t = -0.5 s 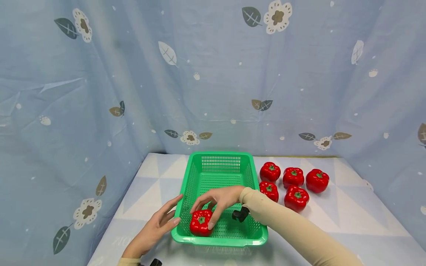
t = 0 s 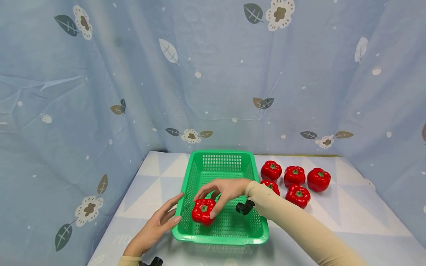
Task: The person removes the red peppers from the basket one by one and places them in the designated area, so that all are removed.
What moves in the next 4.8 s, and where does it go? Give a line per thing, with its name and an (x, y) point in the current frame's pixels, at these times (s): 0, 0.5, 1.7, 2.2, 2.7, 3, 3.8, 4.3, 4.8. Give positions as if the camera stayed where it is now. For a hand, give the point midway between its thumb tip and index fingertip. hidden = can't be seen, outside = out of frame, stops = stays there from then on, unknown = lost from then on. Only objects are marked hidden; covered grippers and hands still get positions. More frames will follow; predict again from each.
red bell pepper: (204, 212) (208, 203) (257, 180) (281, 176) (310, 178) (323, 182) (328, 203) (326, 206) (324, 206)
right hand: (200, 208) (204, 200) (255, 176) (280, 172) (310, 172) (323, 177) (330, 197) (327, 201) (327, 202)

